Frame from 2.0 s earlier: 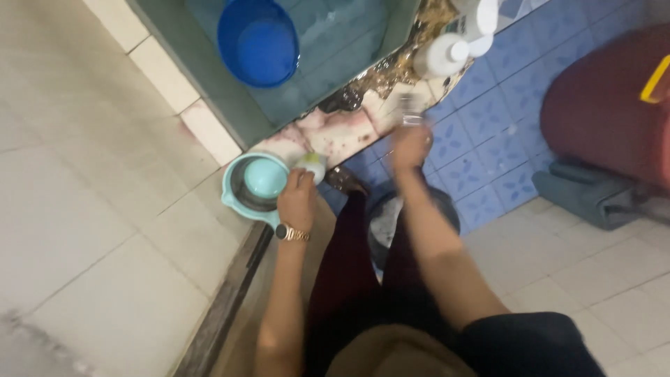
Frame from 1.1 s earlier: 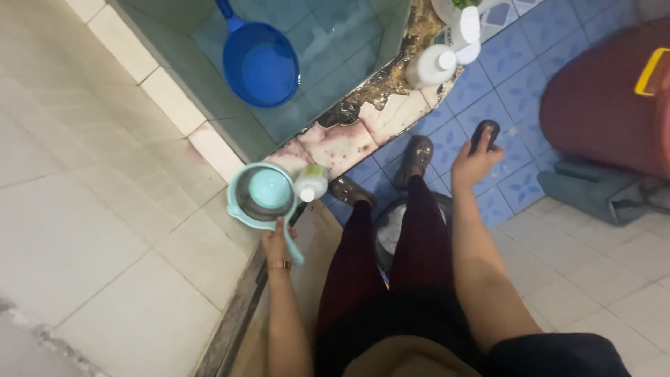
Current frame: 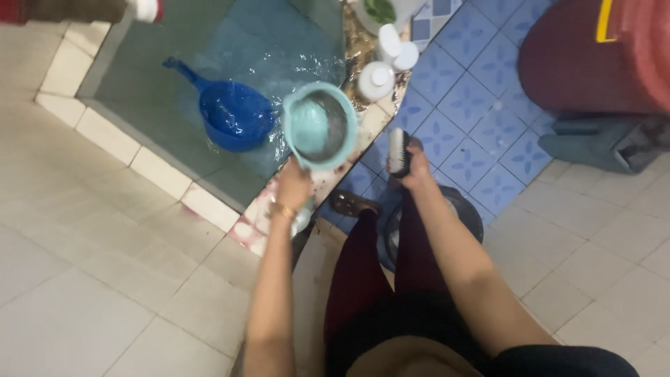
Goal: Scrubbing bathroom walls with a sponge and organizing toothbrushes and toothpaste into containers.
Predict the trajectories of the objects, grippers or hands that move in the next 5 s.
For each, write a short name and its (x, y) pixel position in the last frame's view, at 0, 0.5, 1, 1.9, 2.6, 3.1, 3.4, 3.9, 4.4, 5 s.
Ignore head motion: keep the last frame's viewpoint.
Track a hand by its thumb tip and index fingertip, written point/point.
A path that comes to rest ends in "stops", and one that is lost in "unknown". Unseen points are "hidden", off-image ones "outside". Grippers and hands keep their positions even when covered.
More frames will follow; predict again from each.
teal water dipper: (319, 126) (407, 155) (291, 194) (232, 236) (237, 230) (239, 241) (237, 247) (215, 226) (291, 176) (298, 175)
black scrub brush: (399, 152) (437, 145) (408, 162) (299, 155) (419, 117) (398, 134) (331, 154) (343, 156) stops
left hand: (308, 174)/(305, 170) (393, 199)/(386, 197) (304, 241)/(305, 254) (254, 252)/(261, 258) (257, 252)/(269, 257) (262, 257)/(272, 261) (261, 269)/(270, 274) (251, 262)/(262, 269) (326, 187)/(338, 195) (334, 190)/(337, 194)
right hand: (407, 145)/(398, 146) (454, 140)/(447, 137) (409, 172)/(410, 150) (294, 176)/(290, 168) (390, 123)/(409, 122) (372, 153)/(378, 138) (326, 180)/(311, 162) (402, 194)/(388, 159) outside outside

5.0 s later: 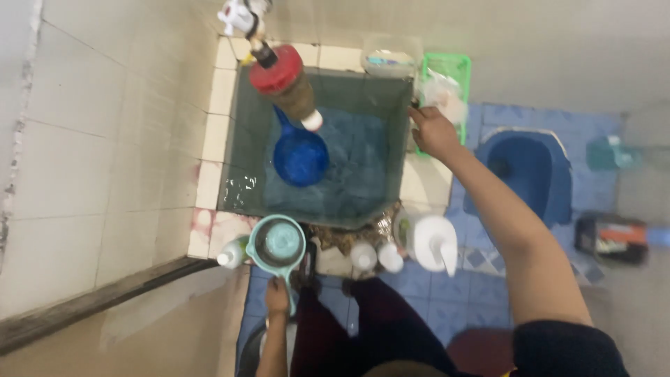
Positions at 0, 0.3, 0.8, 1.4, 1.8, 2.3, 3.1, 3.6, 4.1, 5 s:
teal water dipper: (277, 243) (278, 242) (284, 241) (346, 180) (376, 181) (532, 180) (619, 166) (477, 191) (461, 182) (460, 190)
clear plastic container: (390, 57) (389, 52) (385, 63) (544, 252) outside (590, 291) (632, 204) (668, 188) (606, 305) (502, 371)
teal and purple toothbrush: (385, 61) (385, 61) (379, 67) (518, 246) (548, 376) (571, 284) (655, 207) outside (648, 219) outside
left hand: (281, 277)/(280, 279) (287, 273)/(285, 270) (287, 263)/(292, 266) (345, 208)/(336, 204) (368, 204)/(368, 209) (518, 243)/(504, 233) (660, 227)/(645, 226) (523, 225)/(502, 224) (490, 228)/(466, 218) outside/(441, 327)
right hand: (418, 130)/(411, 110) (395, 73)/(397, 61) (396, 67)/(396, 61) (534, 274)/(534, 267) outside (579, 311)/(573, 312) (644, 221)/(644, 213) outside (640, 325)/(631, 313) outside

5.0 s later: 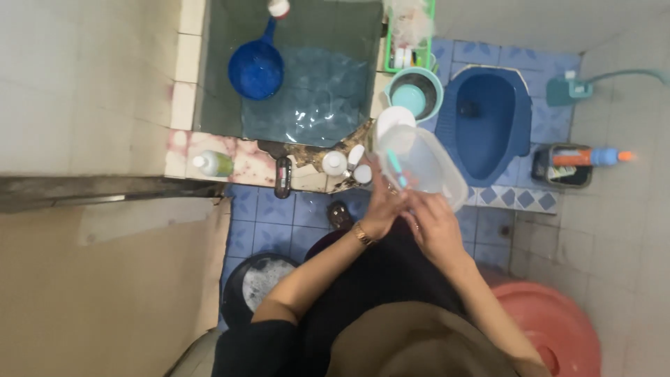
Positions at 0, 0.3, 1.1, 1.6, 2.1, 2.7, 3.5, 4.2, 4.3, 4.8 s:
clear plastic container: (421, 170) (358, 165) (378, 142) (363, 140) (361, 151) (350, 159) (352, 162) (473, 269) (484, 301) (527, 371)
teal and purple toothbrush: (400, 176) (370, 201) (402, 172) (390, 165) (376, 190) (372, 188) (380, 191) (443, 289) (450, 314) outside
white mesh bath sponge: (411, 21) (411, 21) (408, 10) outside (429, 57) (417, 98) stops
green plastic basket: (409, 31) (409, 31) (409, 31) (409, 31) (409, 31) (409, 31) outside (533, 274) (523, 316) outside
red and white toothpaste tube: hidden hidden hidden (404, 32) (404, 32) (404, 32) outside (515, 267) (502, 304) (497, 366)
pink and white razor: hidden hidden hidden hidden outside outside outside (589, 271) (579, 321) outside
bunch of green and blue toothbrushes: hidden hidden hidden hidden hidden (414, 33) outside (521, 287) (507, 326) outside
yellow razor: hidden hidden hidden hidden hidden hidden (423, 40) (487, 310) (474, 342) outside
small white jar: (403, 58) (403, 58) (403, 58) (403, 58) (403, 58) (403, 58) (406, 29) (477, 285) (466, 314) (463, 359)
left hand: (412, 193)/(377, 156) (347, 187)/(341, 158) (404, 164)/(351, 138) (390, 154)/(338, 140) (380, 177)/(340, 143) (373, 174)/(329, 154) (380, 180)/(331, 161) (457, 290)/(474, 246) (465, 317)/(483, 282) outside/(529, 352)
right hand: (404, 210)/(406, 198) (379, 227)/(376, 218) (435, 27)/(421, 3) outside (453, 62)/(452, 44) (444, 54)/(444, 56) (440, 36)/(441, 29) (501, 321)/(507, 320) (482, 351)/(488, 351) outside

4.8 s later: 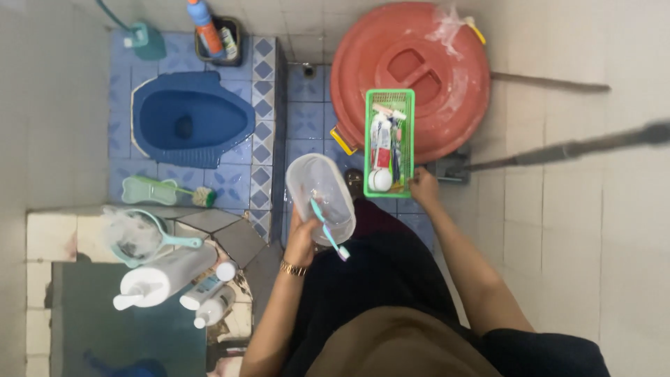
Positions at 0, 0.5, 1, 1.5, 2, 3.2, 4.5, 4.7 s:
clear plastic container: (320, 199) (332, 132) (334, 117) (326, 122) (332, 102) (345, 121) (337, 127) (336, 126)
teal and purple toothbrush: (329, 230) (342, 153) (345, 134) (338, 147) (344, 146) (356, 154) (345, 156) (345, 156)
green plastic basket: (388, 142) (380, 86) (371, 84) stops
red and white toothpaste tube: (383, 147) (376, 95) (372, 89) (369, 64) (339, 117) (353, 140) (341, 137) (340, 136)
red and white toothpaste tube: hidden hidden hidden (362, 70) (362, 70) (390, 37) (344, 124) (344, 124)
pink and white razor: (389, 111) (367, 44) (349, 31) stops
bunch of green and blue toothbrushes: (397, 150) (389, 89) (380, 75) (369, 56) (351, 27) stops
small white jar: (381, 179) (387, 126) stops
left hand: (324, 224)/(307, 193) (337, 154)/(314, 135) (338, 126)/(328, 119) (337, 130)/(314, 121) (337, 105)/(329, 106) (346, 123)/(334, 125) (335, 130)/(329, 129) (333, 128)/(327, 130)
right hand: (409, 182)/(413, 177) (406, 113)/(409, 107) (375, 96)/(371, 84) (371, 65)/(383, 46) (349, 129)/(341, 120) (392, 51)/(402, 42) (369, 109)/(370, 111) (371, 86)/(371, 84)

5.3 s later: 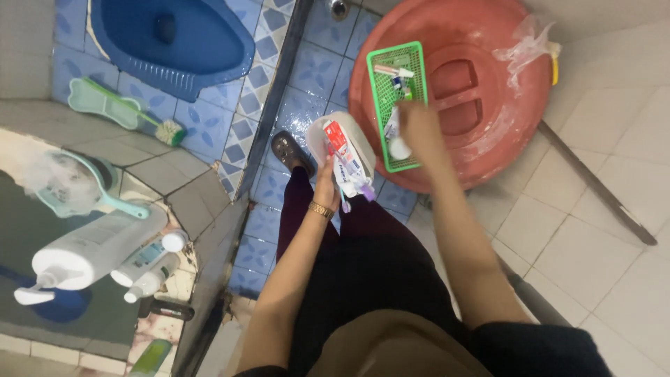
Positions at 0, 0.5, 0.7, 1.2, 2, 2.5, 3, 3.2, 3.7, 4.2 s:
clear plastic container: (341, 152) (337, 154) (335, 159) (335, 153) (348, 155) (348, 153) (341, 158) (342, 159) (342, 193) (335, 207)
red and white toothpaste tube: (341, 158) (340, 164) (337, 164) (336, 144) (351, 158) (353, 157) (345, 159) (345, 161) (344, 193) hidden
red and white toothpaste tube: (351, 159) (348, 164) (346, 165) (352, 164) (362, 162) (363, 165) (359, 174) (357, 174) (357, 221) hidden
purple toothbrush: (358, 178) (340, 197) (339, 198) (337, 200) (346, 193) (342, 191) (337, 193) (336, 196) (330, 233) (322, 247)
pink and white razor: (394, 71) (385, 68) (382, 69) (328, 145) (340, 135) (336, 144) (325, 155) (323, 162) hidden hidden
bunch of green and blue toothbrushes: (404, 92) (404, 92) (404, 92) (404, 92) (403, 96) (420, 120) (383, 149) (383, 170) (356, 219) (330, 300)
left hand: (330, 154)/(336, 148) (338, 165)/(327, 153) (329, 161)/(324, 154) (320, 152)/(328, 149) (332, 151)/(339, 151) (333, 151)/(334, 146) (326, 156)/(321, 149) (327, 160)/(322, 150) (324, 195)/(320, 173) (316, 210)/(309, 183)
right hand: (400, 117)/(396, 117) (393, 77)/(398, 69) (396, 76)/(397, 68) (334, 176)/(341, 155) (406, 113)/(414, 102) (405, 127)/(406, 121) (372, 147)/(374, 142) (373, 157)/(374, 151) (359, 178)/(358, 174) (349, 256)/(338, 233)

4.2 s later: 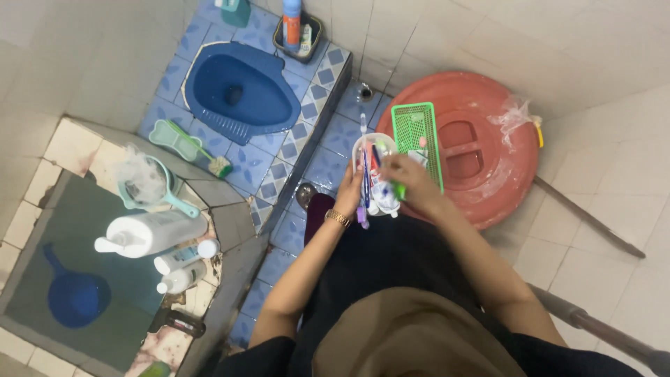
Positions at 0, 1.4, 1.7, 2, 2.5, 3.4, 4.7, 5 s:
clear plastic container: (375, 170) (370, 166) (368, 166) (369, 167) (365, 167) (379, 167) (383, 164) (393, 163)
red and white toothpaste tube: hidden hidden hidden (383, 185) (387, 184) (393, 184) (398, 176) (409, 179)
purple toothbrush: (361, 203) (356, 201) (351, 202) (352, 202) (357, 211) (368, 198) (376, 197) (384, 197)
pink and white razor: hidden (359, 161) (357, 162) (358, 162) (358, 159) (368, 158) (370, 157) (382, 156)
bunch of green and blue toothbrushes: (383, 174) (375, 178) (370, 181) (370, 178) (372, 179) (384, 169) (388, 166) (398, 168)
yellow razor: hidden (416, 165) (416, 165) (416, 165) (416, 165) (416, 165) (428, 137) (393, 162)
left hand: (362, 163)/(355, 155) (357, 161)/(351, 159) (356, 162)/(352, 159) (358, 164)/(354, 158) (362, 166)/(353, 156) (374, 164)/(367, 164) (377, 161)/(365, 155) (386, 158)/(376, 151)
right hand: (389, 182)/(381, 170) (381, 186)/(361, 179) (379, 182)/(378, 186) (399, 176)/(390, 174) (378, 169)/(380, 170) (431, 161)/(431, 162) (442, 145)/(440, 133) (427, 143)/(424, 141)

